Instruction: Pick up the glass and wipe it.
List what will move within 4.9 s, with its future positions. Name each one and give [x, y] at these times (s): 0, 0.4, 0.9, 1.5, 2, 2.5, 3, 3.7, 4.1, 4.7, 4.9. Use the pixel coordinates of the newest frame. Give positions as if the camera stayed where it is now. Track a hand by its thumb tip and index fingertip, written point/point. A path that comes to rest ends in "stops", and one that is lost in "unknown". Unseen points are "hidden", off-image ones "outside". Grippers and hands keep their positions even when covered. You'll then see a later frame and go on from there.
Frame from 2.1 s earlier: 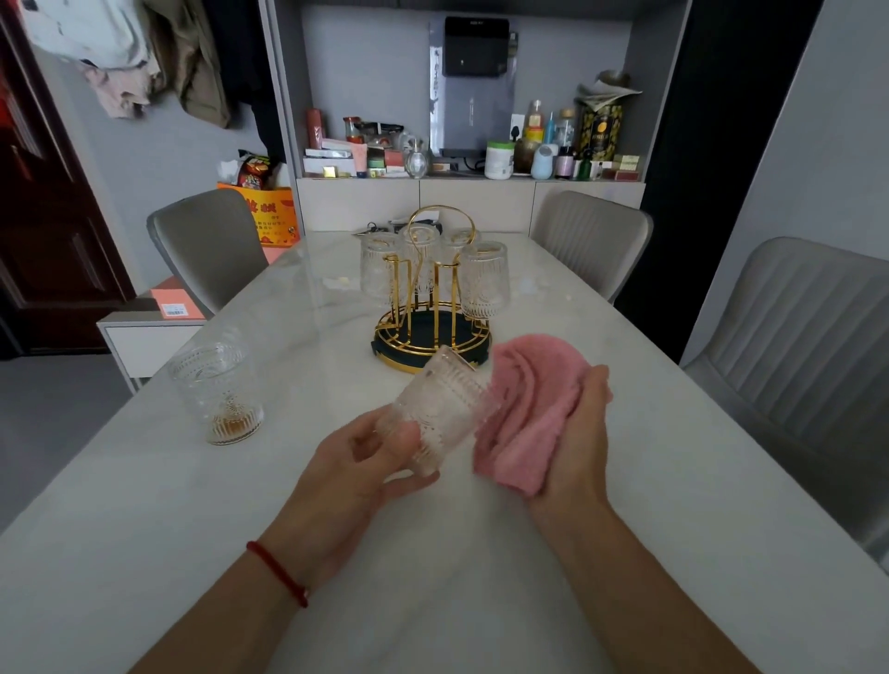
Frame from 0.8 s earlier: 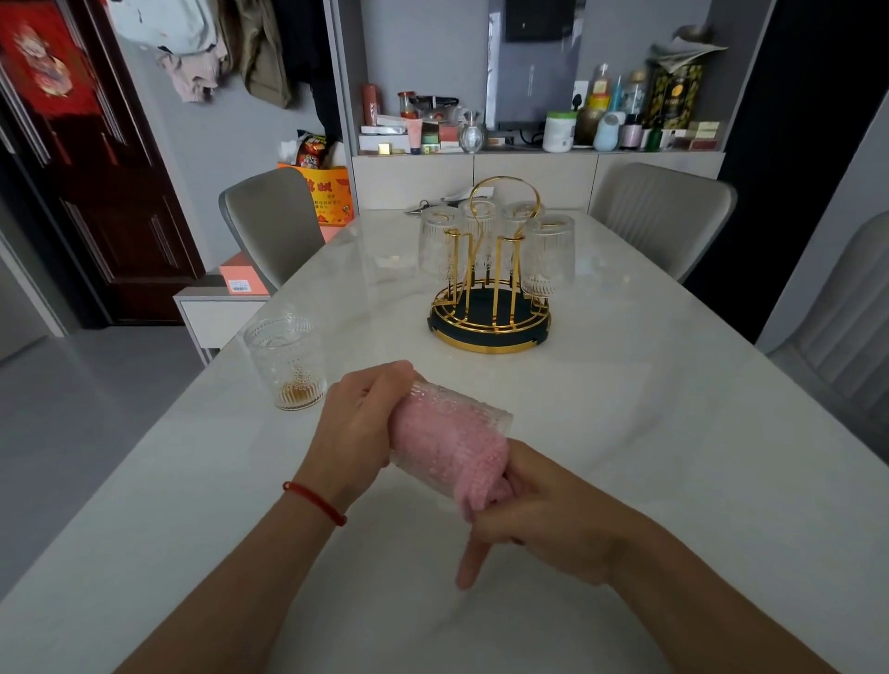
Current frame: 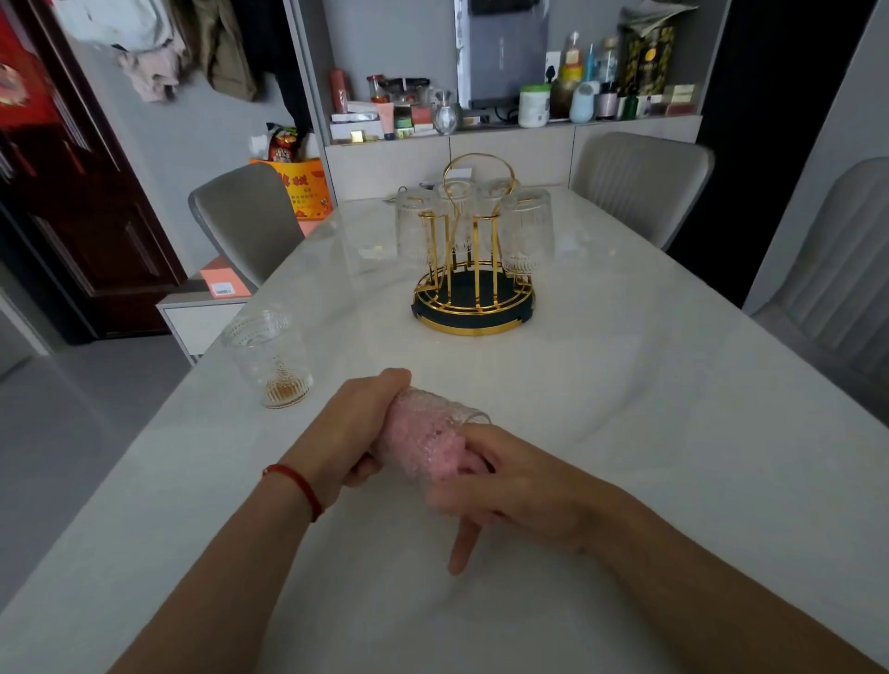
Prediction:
clear embossed glass: [428, 434] [425, 432] [435, 416] [430, 411] [428, 404] [430, 407] [422, 410] [422, 404] [430, 408] [434, 403] [432, 421]
pink cloth: [431, 443] [437, 447] [446, 426] [442, 421] [442, 416] [444, 418] [440, 420] [444, 417] [447, 418] [452, 415] [448, 435]
left hand: [406, 368]/[398, 409] [399, 365]/[393, 405] [392, 347]/[423, 375] [394, 350]/[429, 355] [382, 343]/[420, 346] [383, 348]/[421, 352] [373, 341]/[414, 357] [378, 347]/[430, 363] [375, 339]/[423, 354] [380, 343]/[436, 342] [404, 369]/[443, 387]
right hand: [421, 485]/[431, 490] [449, 476]/[450, 484] [450, 448]/[436, 449] [450, 421]/[459, 419] [451, 406]/[436, 410] [449, 408]/[468, 419] [447, 399]/[440, 403] [460, 399]/[458, 415] [460, 401]/[445, 390] [469, 402]/[453, 396] [462, 422]/[464, 443]

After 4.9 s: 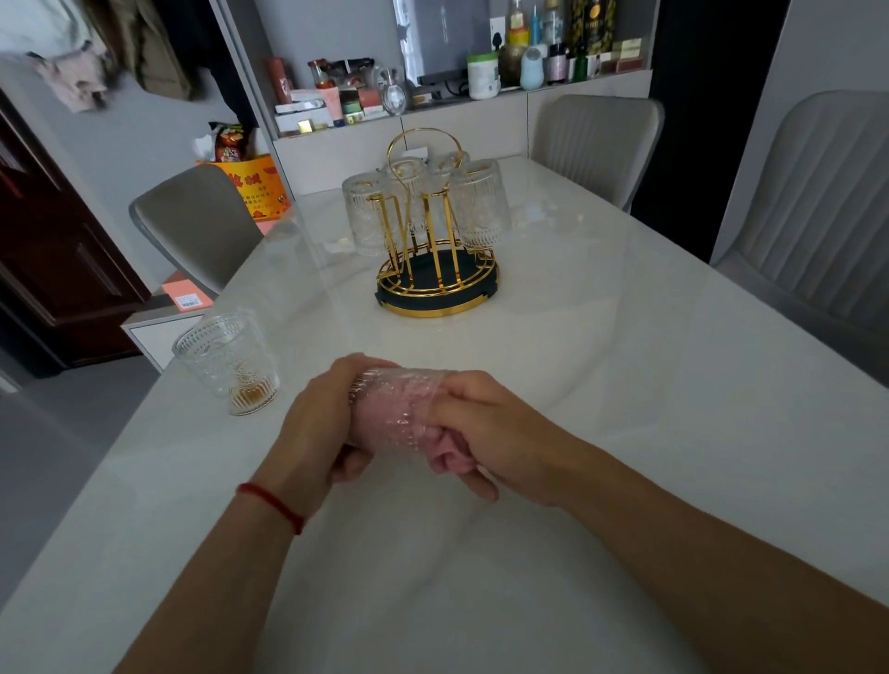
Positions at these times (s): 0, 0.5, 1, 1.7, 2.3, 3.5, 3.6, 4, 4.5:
clear embossed glass: [397, 409] [401, 398] [403, 409] [395, 407] [393, 402] [383, 394] [388, 397] [405, 385] [413, 382]
pink cloth: [413, 421] [420, 408] [420, 423] [410, 416] [410, 411] [420, 402] [423, 404] [444, 389] [454, 380]
left hand: [364, 360]/[407, 373] [351, 347]/[390, 388] [367, 353]/[401, 387] [335, 342]/[384, 330] [340, 351]/[377, 342] [332, 358]/[382, 352] [327, 341]/[389, 378] [368, 384]/[378, 342] [372, 384]/[374, 362]
right hand: [427, 406]/[430, 427] [441, 398]/[444, 403] [429, 409]/[442, 427] [421, 392]/[390, 401] [431, 392]/[433, 400] [436, 367]/[407, 386] [439, 365]/[412, 379] [457, 358]/[442, 384] [471, 347]/[456, 375]

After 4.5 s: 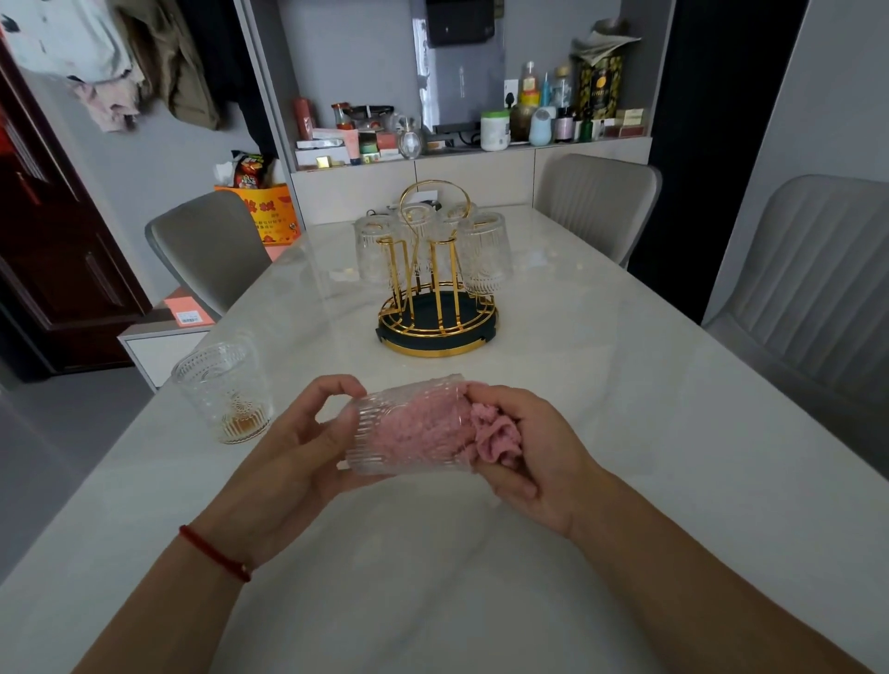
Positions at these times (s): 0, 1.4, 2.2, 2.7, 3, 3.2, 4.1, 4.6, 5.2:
clear embossed glass: [407, 427] [367, 428] [377, 430] [395, 420] [391, 424] [391, 425] [404, 404] stops
pink cloth: [447, 427] [424, 426] [440, 473] [453, 475] [457, 478] [452, 473] [459, 468] [465, 464] [466, 465]
left hand: [368, 427]/[370, 402] [318, 378]/[369, 394] [353, 381]/[373, 410] [355, 381]/[376, 405] [358, 388]/[394, 409] [355, 394]/[378, 417] [352, 388]/[375, 385] [362, 393]/[390, 393] [354, 379]/[409, 407]
right hand: [467, 395]/[450, 422] [436, 417]/[397, 357] [416, 416]/[415, 426] [428, 409]/[431, 423] [438, 410]/[440, 438] [431, 413]/[428, 427] [440, 395]/[444, 425] [445, 396]/[452, 430] [455, 391]/[444, 404]

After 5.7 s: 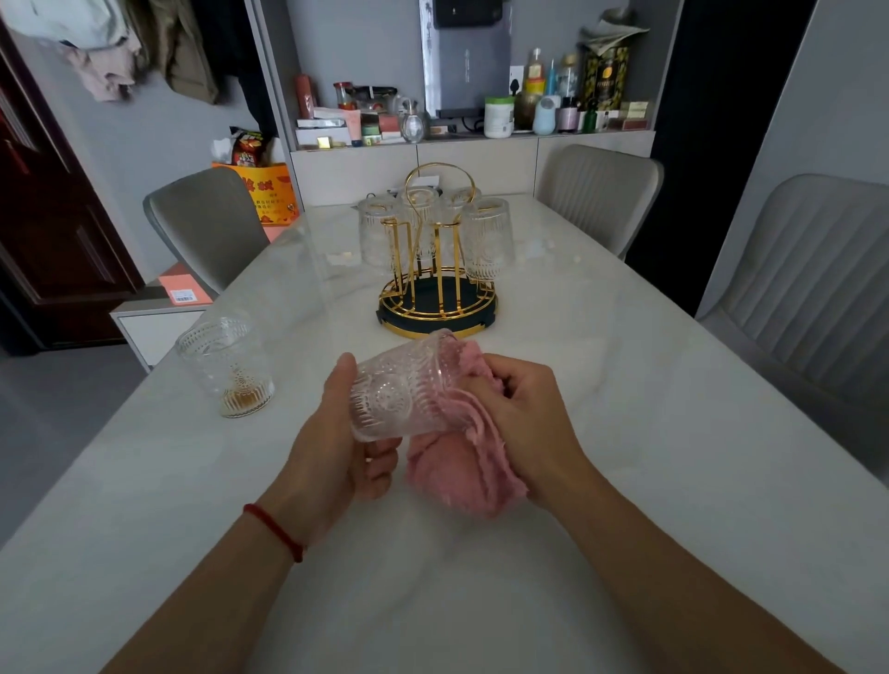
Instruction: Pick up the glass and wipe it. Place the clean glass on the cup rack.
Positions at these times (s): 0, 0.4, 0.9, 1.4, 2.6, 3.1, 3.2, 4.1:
clear embossed glass: [404, 388] [401, 385] [353, 378] [366, 375] [436, 166] [398, 210] [398, 227] [397, 252]
pink cloth: [464, 443] [467, 434] [482, 355] [418, 396] [525, 396] [510, 399] [510, 401] [461, 428]
left hand: [357, 355]/[391, 416] [368, 360]/[394, 409] [410, 409]/[361, 348] [434, 414]/[362, 299] [475, 148]/[415, 128] [426, 185]/[370, 170] [425, 201]/[372, 187] [204, 377]/[183, 343]
right hand: [455, 373]/[447, 383] [457, 369]/[446, 376] [499, 320]/[479, 293] [425, 385]/[394, 361] [544, 320]/[533, 332] [519, 335]/[516, 341] [513, 341]/[514, 344] [463, 397]/[463, 376]

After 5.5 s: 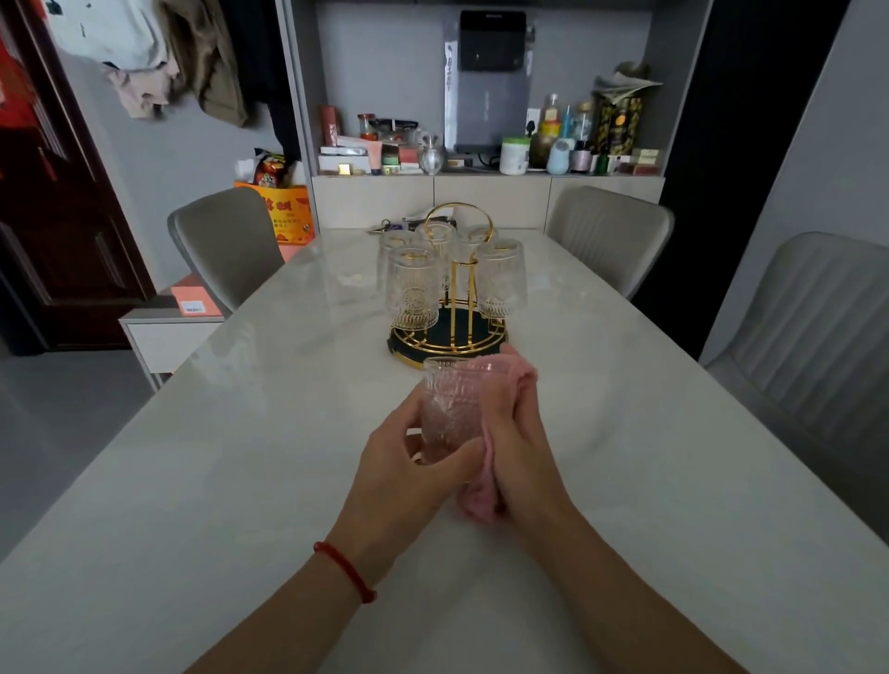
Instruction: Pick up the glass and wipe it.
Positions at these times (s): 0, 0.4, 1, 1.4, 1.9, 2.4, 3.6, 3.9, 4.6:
clear embossed glass: [458, 406] [478, 412] [512, 412] [510, 415] [516, 416] [505, 407] [501, 405] [505, 407] [503, 396]
pink cloth: [496, 438] [503, 438] [529, 434] [529, 440] [534, 439] [530, 448] [510, 461] stops
left hand: [484, 450]/[469, 415] [479, 448]/[469, 417] [497, 433]/[500, 440] [476, 421]/[496, 465] [482, 417]/[523, 478] [466, 415]/[505, 456] [456, 412]/[487, 450] [496, 435]/[481, 427] [463, 417]/[480, 445]
right hand: [489, 366]/[486, 342] [538, 370]/[499, 385] [574, 381]/[513, 395] [568, 383]/[514, 400] [577, 384]/[525, 393] [566, 383]/[507, 402] [565, 379]/[500, 399] [576, 386]/[512, 388] [571, 376]/[504, 390]

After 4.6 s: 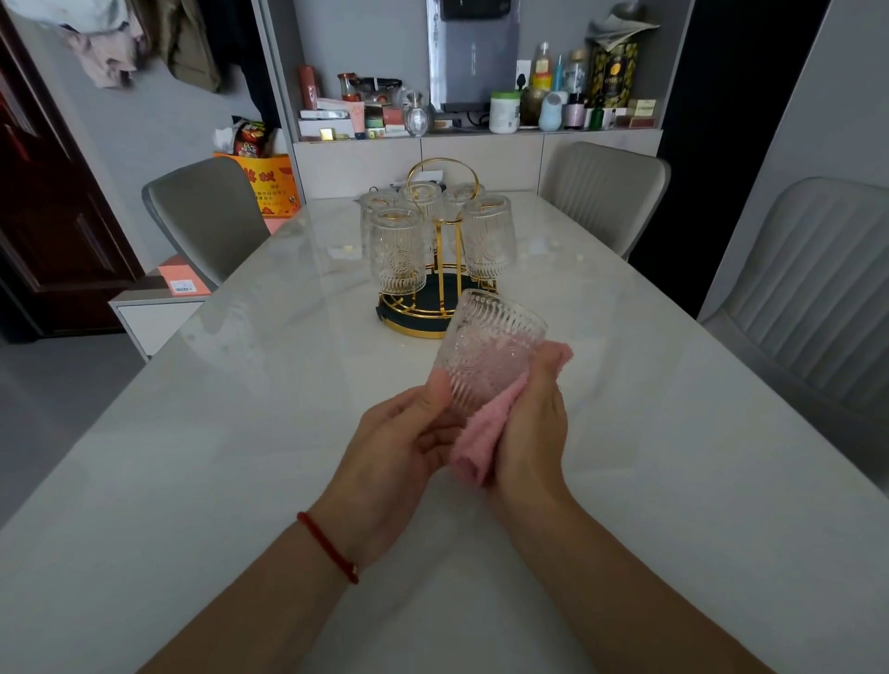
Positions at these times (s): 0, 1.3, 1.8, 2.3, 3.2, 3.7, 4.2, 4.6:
clear embossed glass: [486, 353] [393, 380] [395, 414] [396, 417] [378, 420] [383, 428] [381, 420] [377, 427]
pink cloth: [493, 414] [509, 356] [397, 439] [409, 450] [407, 451] [411, 459] [423, 447] [408, 460]
left hand: [445, 375]/[466, 405] [333, 357]/[396, 369] [339, 347]/[377, 400] [333, 338]/[380, 368] [325, 351]/[357, 377] [349, 378]/[374, 396] [350, 361]/[394, 390] [335, 364]/[377, 378]
right hand: [555, 329]/[490, 349] [562, 314]/[506, 330] [367, 488]/[356, 469] [417, 501]/[401, 460] [411, 398]/[363, 423] [414, 392]/[373, 442] [433, 369]/[395, 444] [418, 384]/[378, 460]

